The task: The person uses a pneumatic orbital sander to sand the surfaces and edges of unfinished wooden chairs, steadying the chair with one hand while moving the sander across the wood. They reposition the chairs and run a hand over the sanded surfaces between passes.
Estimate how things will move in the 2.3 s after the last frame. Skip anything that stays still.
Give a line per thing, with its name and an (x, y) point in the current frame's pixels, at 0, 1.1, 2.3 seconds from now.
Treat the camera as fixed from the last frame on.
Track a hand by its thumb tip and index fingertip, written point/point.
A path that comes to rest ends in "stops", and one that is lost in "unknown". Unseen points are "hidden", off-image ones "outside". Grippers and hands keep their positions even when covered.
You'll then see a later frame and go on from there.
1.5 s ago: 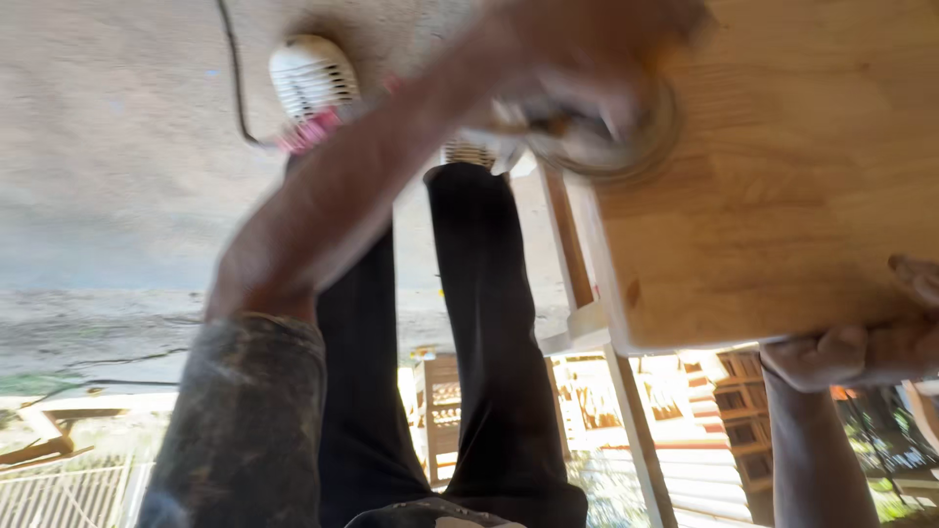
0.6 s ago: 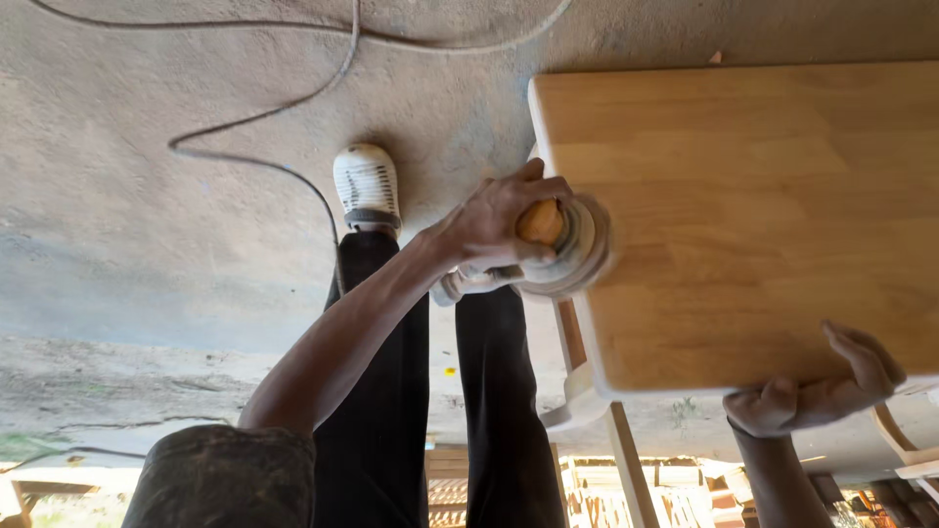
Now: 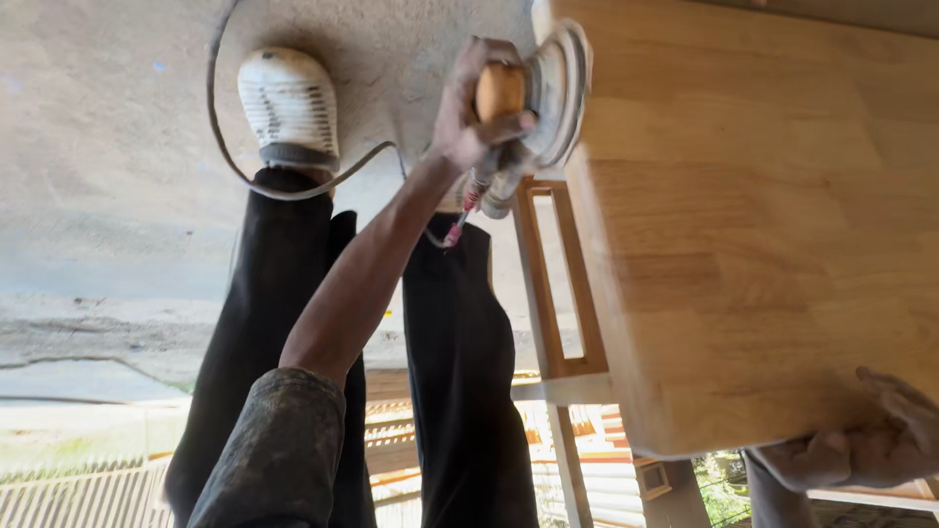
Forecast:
pneumatic orbital sander: (531, 103) outside outside
wooden table with slatted shelf: (763, 235) (807, 459) (807, 459)
long gray air hose: (242, 173) (417, 496) outside
left hand: (535, 128)/(519, 67) outside outside
right hand: (826, 424)/(873, 392) (349, 418)/(467, 359) unknown

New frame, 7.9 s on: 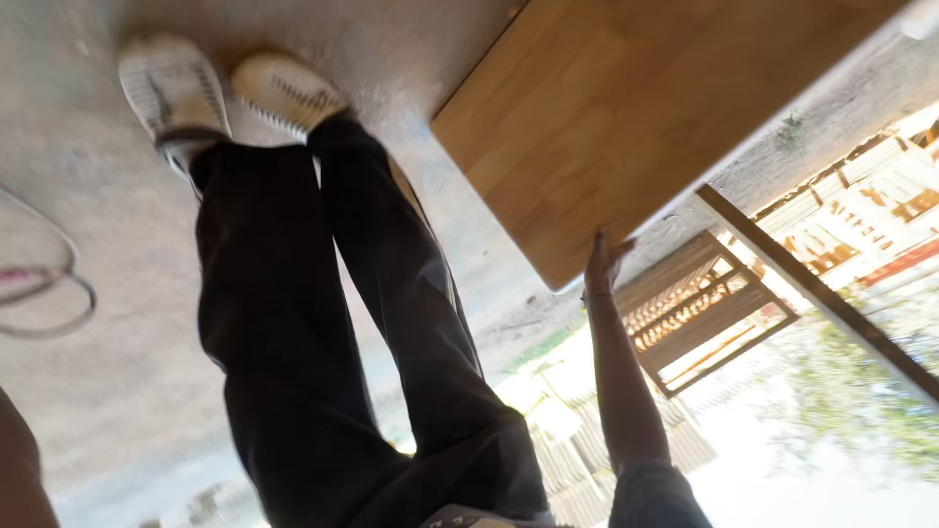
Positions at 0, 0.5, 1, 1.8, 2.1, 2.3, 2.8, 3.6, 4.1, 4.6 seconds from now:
wooden table with slatted shelf: (646, 103) (640, 132) (607, 155) (682, 142) (686, 155) (691, 141) (654, 171) (667, 160) (677, 166) (692, 166)
right hand: (604, 224)/(647, 232) (606, 286)/(642, 281) (669, 183)/(701, 190) (629, 158)/(654, 169) (634, 175)/(650, 172) (651, 206)/(639, 230) (652, 134)/(656, 145) (722, 22)/(706, 19) (739, 44)/(715, 57) (760, 28)/(748, 12)

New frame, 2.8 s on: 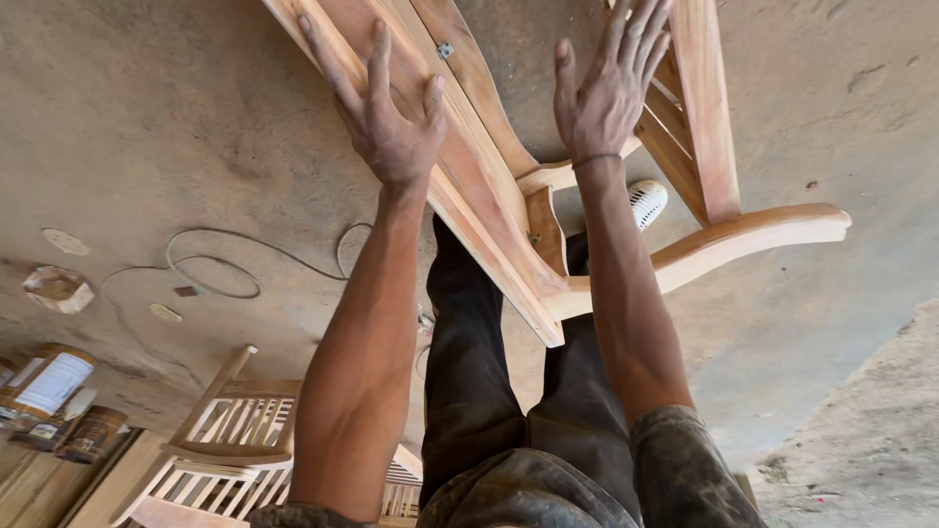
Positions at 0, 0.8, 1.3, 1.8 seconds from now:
wooden table with slatted shelf: (536, 125) (536, 93) (530, 104) (533, 88)
left hand: (437, 73)/(382, 28) (387, 52)/(308, 11) (398, 55)/(323, 16) (399, 49)/(320, 4)
right hand: (546, 42)/outside outside (370, 17)/(399, 23) outside

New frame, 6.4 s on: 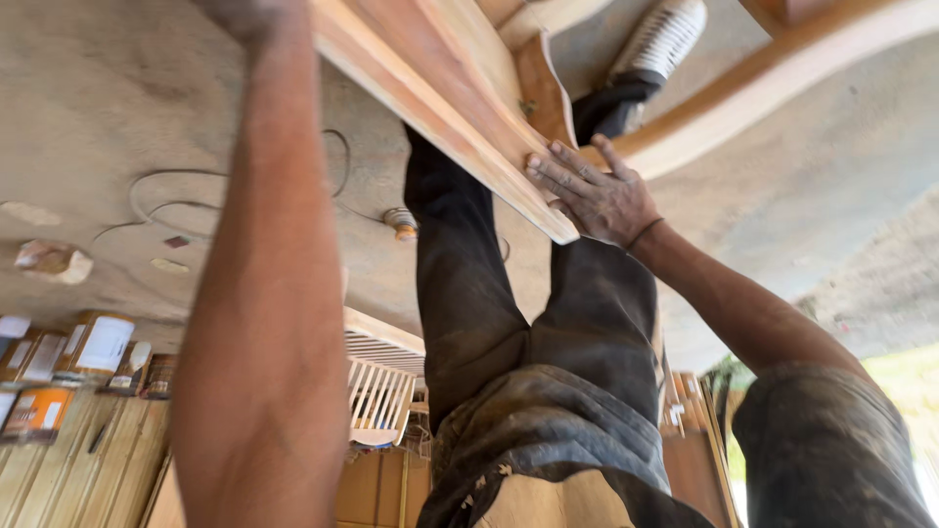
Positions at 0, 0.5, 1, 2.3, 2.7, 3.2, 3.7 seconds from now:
wooden table with slatted shelf: (543, 73) (514, 50) outside outside outside outside outside
right hand: (557, 207)/(536, 173) (720, 129)/(787, 73) (423, 181)/(476, 64) unknown

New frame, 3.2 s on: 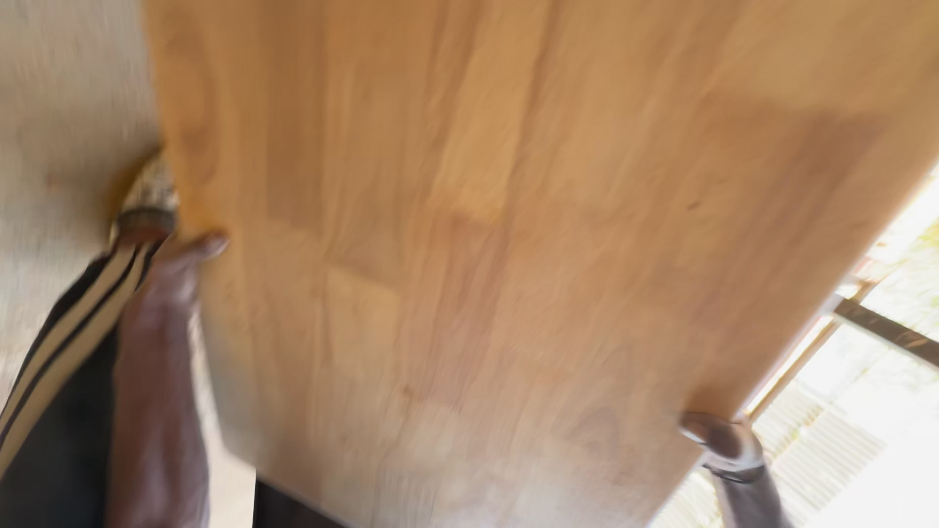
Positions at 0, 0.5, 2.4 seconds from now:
wooden table with slatted shelf: (514, 235) (442, 217) (477, 228)
left hand: (230, 233)/(230, 201) (128, 246)/(119, 194) unknown
right hand: (715, 400)/(700, 382) (682, 362)/(677, 309) (466, 354)/(454, 339)

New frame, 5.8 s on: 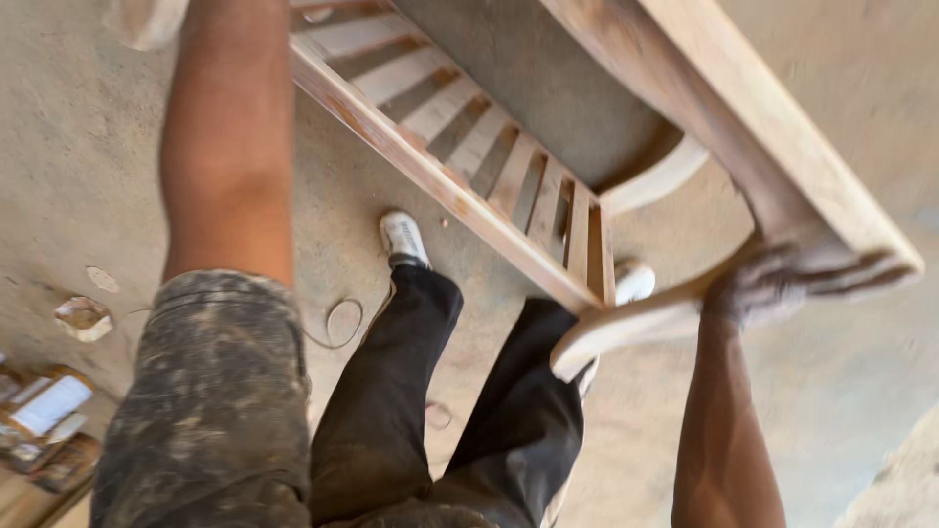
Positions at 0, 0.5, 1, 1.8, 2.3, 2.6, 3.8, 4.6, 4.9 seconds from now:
pneumatic orbital sander: (379, 393) (379, 393) (379, 393) (379, 393) hidden hidden (672, 412) (689, 361) (644, 355)
wooden table with slatted shelf: (587, 147) (641, 220) (606, 234) (349, 255) stops
long gray air hose: (340, 323) (340, 323) (340, 323) (340, 323) hidden hidden outside (387, 393) (428, 436)
right hand: (806, 232)/(830, 252) (816, 237)/(927, 240) (739, 373)/(774, 367) (479, 380)/(483, 336) (497, 446)/(516, 432) (503, 450)/(520, 434) outside/(698, 523) (708, 464)/(704, 417) (747, 479)/(734, 427)

